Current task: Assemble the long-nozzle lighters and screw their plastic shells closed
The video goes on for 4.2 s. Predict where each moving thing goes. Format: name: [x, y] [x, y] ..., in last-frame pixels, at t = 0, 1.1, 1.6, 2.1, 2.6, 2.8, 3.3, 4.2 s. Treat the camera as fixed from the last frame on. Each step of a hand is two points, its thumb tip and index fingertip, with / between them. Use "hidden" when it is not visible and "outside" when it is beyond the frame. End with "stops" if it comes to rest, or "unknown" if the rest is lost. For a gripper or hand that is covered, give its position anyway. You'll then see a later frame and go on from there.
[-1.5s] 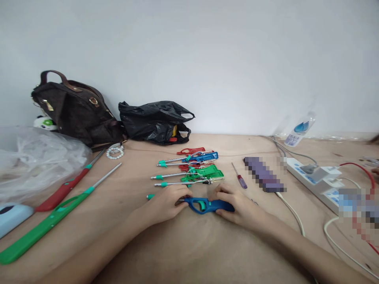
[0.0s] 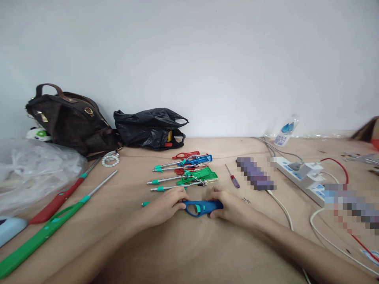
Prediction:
blue long-nozzle lighter: [193, 208] [202, 207] [202, 201] [200, 207] [200, 210] [200, 209] [192, 194] [181, 203]
left hand: [184, 202]/[189, 205] [200, 205]/[201, 204] [160, 196]/[161, 192] [197, 214]/[187, 212] [199, 212]/[188, 215] [198, 209]/[189, 214] [180, 194]/[181, 193] [200, 208]/[202, 207]
right hand: [213, 215]/[204, 199] [206, 208]/[206, 209] [208, 204]/[210, 204] [209, 209]/[207, 211] [209, 210]/[207, 214] [206, 209]/[207, 213] [216, 197]/[212, 197] [243, 195]/[243, 200]

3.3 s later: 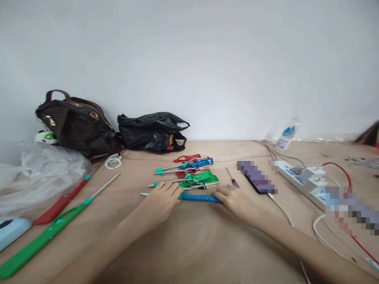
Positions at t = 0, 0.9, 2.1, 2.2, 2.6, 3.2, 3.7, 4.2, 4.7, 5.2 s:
blue long-nozzle lighter: [192, 198] [182, 206] [180, 209] stops
small purple-handled screwdriver: [233, 181] [233, 181] [233, 181] [233, 181] [233, 181] [233, 176] [224, 169] [217, 182] stops
left hand: [181, 198]/[182, 197] [201, 212]/[202, 211] [208, 212]/[207, 208] [208, 212]/[207, 208] [208, 211]/[206, 209] [207, 211]/[206, 208] stops
right hand: [216, 201]/[213, 201] [244, 199]/[244, 204] [210, 200]/[212, 204] [209, 201]/[212, 204] [208, 202]/[211, 204] [237, 177]/[242, 182] [225, 167]/[226, 168] [216, 182]/[216, 183] stops

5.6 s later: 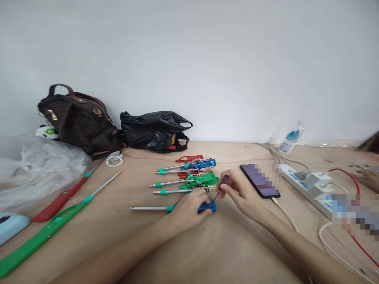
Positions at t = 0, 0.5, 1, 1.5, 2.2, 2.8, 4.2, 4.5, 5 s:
right hand: [220, 184]/[221, 185] [208, 183]/[216, 185] [219, 184]/[218, 183] [219, 178]/[217, 180] [217, 182]/[216, 183] stops

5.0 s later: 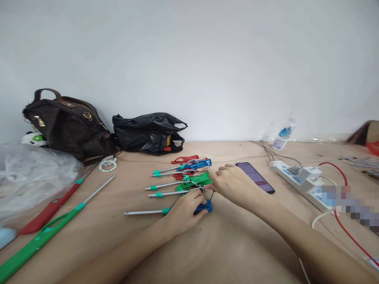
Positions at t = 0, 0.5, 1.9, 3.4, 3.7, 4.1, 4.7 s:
right hand: [209, 184]/[215, 183] [210, 186]/[217, 184] [215, 186]/[214, 189] [219, 186]/[216, 189] [210, 188]/[214, 186] [214, 187]/[213, 192] [209, 185]/[213, 182]

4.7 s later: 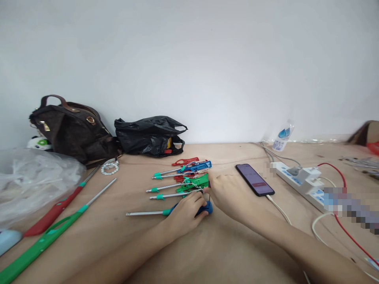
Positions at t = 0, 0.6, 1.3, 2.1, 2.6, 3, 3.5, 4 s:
blue long-nozzle lighter: [178, 211] [178, 211] [184, 227] [187, 225] stops
small purple-handled screwdriver: [210, 186] [225, 160] hidden hidden hidden [226, 176] stops
green plastic shell cover: [197, 180] [197, 180] [197, 180] [198, 179] [201, 174] [201, 168] [200, 172] [200, 176]
left hand: [205, 213]/[206, 212] [207, 213]/[207, 211] [209, 218]/[211, 214] [179, 185]/[178, 190] [173, 183]/[175, 187] [173, 183]/[174, 187] [174, 184]/[175, 187] [179, 187]/[178, 186]
right hand: [209, 187]/[212, 183] [220, 161]/[223, 162] [210, 177]/[210, 176] [213, 180]/[208, 179] [216, 167]/[211, 170] [219, 162]/[213, 164] [218, 165]/[215, 168] [216, 173]/[215, 174]

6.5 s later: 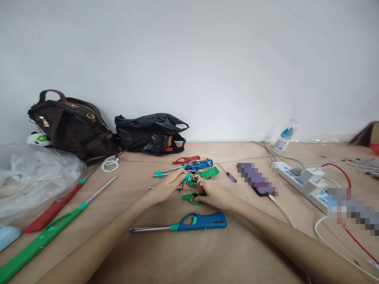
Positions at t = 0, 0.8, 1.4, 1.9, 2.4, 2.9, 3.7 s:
lighter nozzle with wired mechanism: [185, 181] [184, 183] [185, 179] [186, 186] [185, 192] [186, 191] [185, 195]
left hand: [187, 173]/[187, 182] [185, 184]/[186, 178] [184, 177]/[190, 180] [184, 185]/[187, 187] [182, 191]/[185, 195] [185, 190]/[187, 193] [184, 194]/[187, 198]
right hand: [195, 200]/[193, 187] [204, 184]/[203, 181] [212, 175]/[212, 178] [213, 184]/[213, 184] [212, 194]/[211, 195] [214, 191]/[212, 191] [212, 194]/[209, 197]

